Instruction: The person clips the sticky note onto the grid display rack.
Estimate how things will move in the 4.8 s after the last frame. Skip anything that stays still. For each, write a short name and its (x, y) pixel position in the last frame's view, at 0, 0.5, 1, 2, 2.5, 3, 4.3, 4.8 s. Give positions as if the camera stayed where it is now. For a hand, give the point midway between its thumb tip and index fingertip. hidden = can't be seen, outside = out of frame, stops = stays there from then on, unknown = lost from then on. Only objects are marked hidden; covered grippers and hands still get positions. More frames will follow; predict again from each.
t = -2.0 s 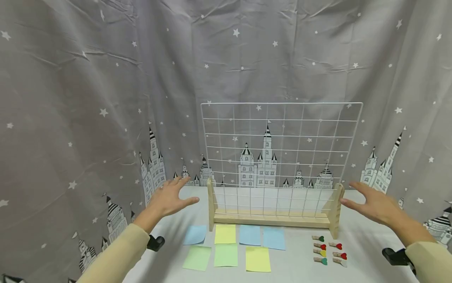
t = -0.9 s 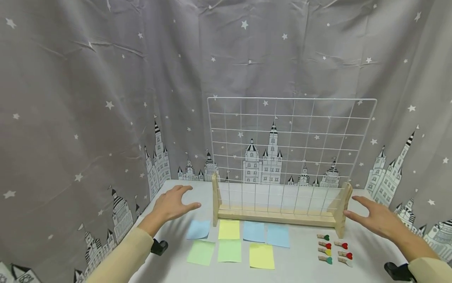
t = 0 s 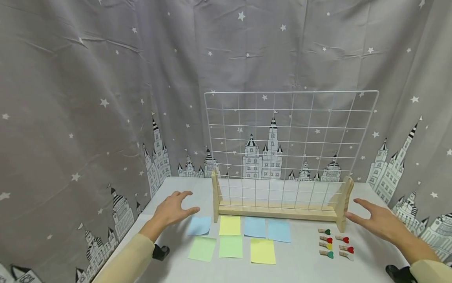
blue sticky note: (199, 226) (199, 226) (199, 226) (199, 226) (201, 226) (201, 226) (202, 212) (205, 207)
left hand: (188, 199) (186, 203) (186, 206) (186, 215) (187, 218) (187, 220) (183, 203) (187, 199)
right hand: (343, 205) (342, 209) (341, 213) (337, 219) (335, 222) (336, 224) (335, 230) (334, 233)

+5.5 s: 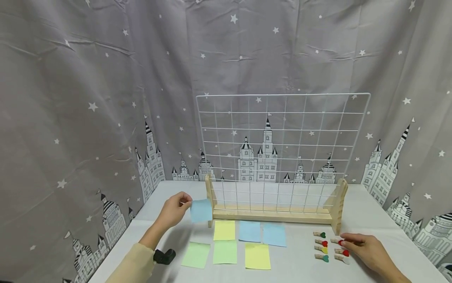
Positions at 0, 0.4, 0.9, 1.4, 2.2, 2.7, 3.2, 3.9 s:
blue sticky note: (201, 210) (204, 210) (204, 211) (205, 210) (205, 208) (207, 205) (209, 203) (212, 200)
wooden clip with red heart: (338, 241) (337, 241) (337, 242) (340, 238) (339, 229) (331, 223) (324, 213) (316, 204)
left hand: (183, 201) (185, 201) (185, 202) (187, 201) (188, 199) (189, 196) (191, 194) (195, 190)
right hand: (330, 238) (329, 239) (329, 241) (331, 239) (331, 231) (322, 222) (315, 213) (305, 202)

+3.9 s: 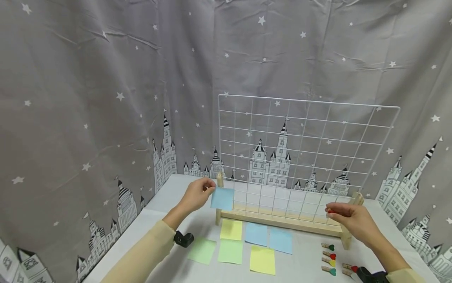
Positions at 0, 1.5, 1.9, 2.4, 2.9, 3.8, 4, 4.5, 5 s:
blue sticky note: (222, 198) (234, 190) (236, 185) (239, 180) (242, 176) (247, 171) (249, 169) (252, 166) (252, 163)
wooden clip with red heart: (328, 214) (319, 201) (314, 195) (305, 188) (299, 185) (278, 176) (275, 171) (269, 161) (266, 155)
left hand: (207, 187) (217, 178) (219, 173) (223, 168) (226, 165) (231, 159) (233, 157) (235, 154) (236, 151)
right hand: (317, 210) (309, 196) (304, 191) (296, 187) (288, 182) (269, 174) (266, 170) (260, 160) (256, 154)

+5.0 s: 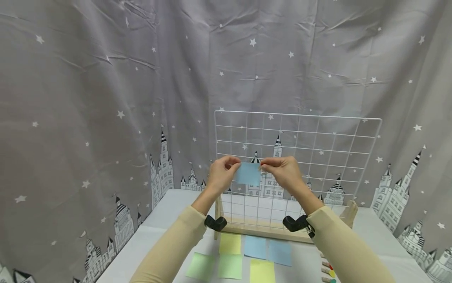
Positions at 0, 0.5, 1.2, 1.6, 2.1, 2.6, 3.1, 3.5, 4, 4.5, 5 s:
wooden clip with red heart: (261, 165) (257, 160) (254, 157) stops
right hand: (252, 164) (249, 159) (246, 155) (245, 154) (244, 153) (243, 153) (242, 151) (243, 149) (247, 153) (256, 160) (267, 170)

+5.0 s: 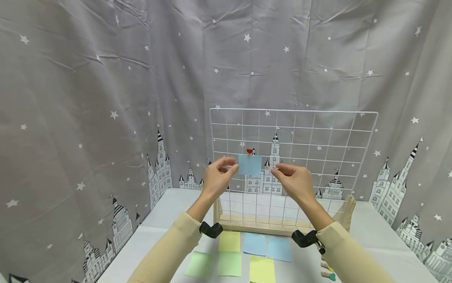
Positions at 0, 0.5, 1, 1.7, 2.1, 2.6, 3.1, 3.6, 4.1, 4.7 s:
left hand: (229, 163) (229, 167) (230, 174) (221, 185) (215, 192) (210, 199) (203, 209) (200, 219) (197, 226) (193, 235)
right hand: (264, 167) (269, 176) (273, 182) (285, 193) (293, 202) (300, 210) (307, 219) (314, 227) (321, 234) (327, 239)

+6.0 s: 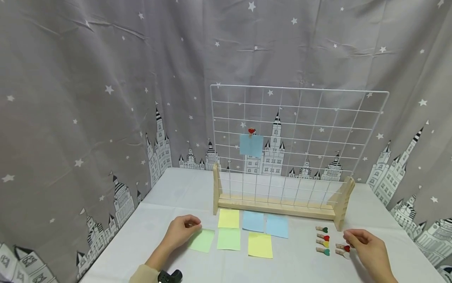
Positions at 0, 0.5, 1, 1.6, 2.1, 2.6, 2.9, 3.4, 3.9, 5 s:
green sticky note: (202, 241) (202, 241) (202, 239) (201, 232) (202, 223) (205, 218) (208, 216) (213, 215) (216, 216) (218, 215)
wooden clip with red heart: (343, 247) (343, 247) (343, 247) (343, 247) (343, 247) (343, 247) (343, 248) (344, 247) (346, 243) (349, 227)
left hand: (193, 224) (193, 228) (193, 228) (192, 219) (191, 212) (194, 206) (196, 204) (201, 203) (205, 205) (206, 203)
right hand: (337, 232) (338, 233) (338, 235) (335, 240) (335, 243) (336, 247) (335, 248) (336, 247) (337, 244) (339, 227)

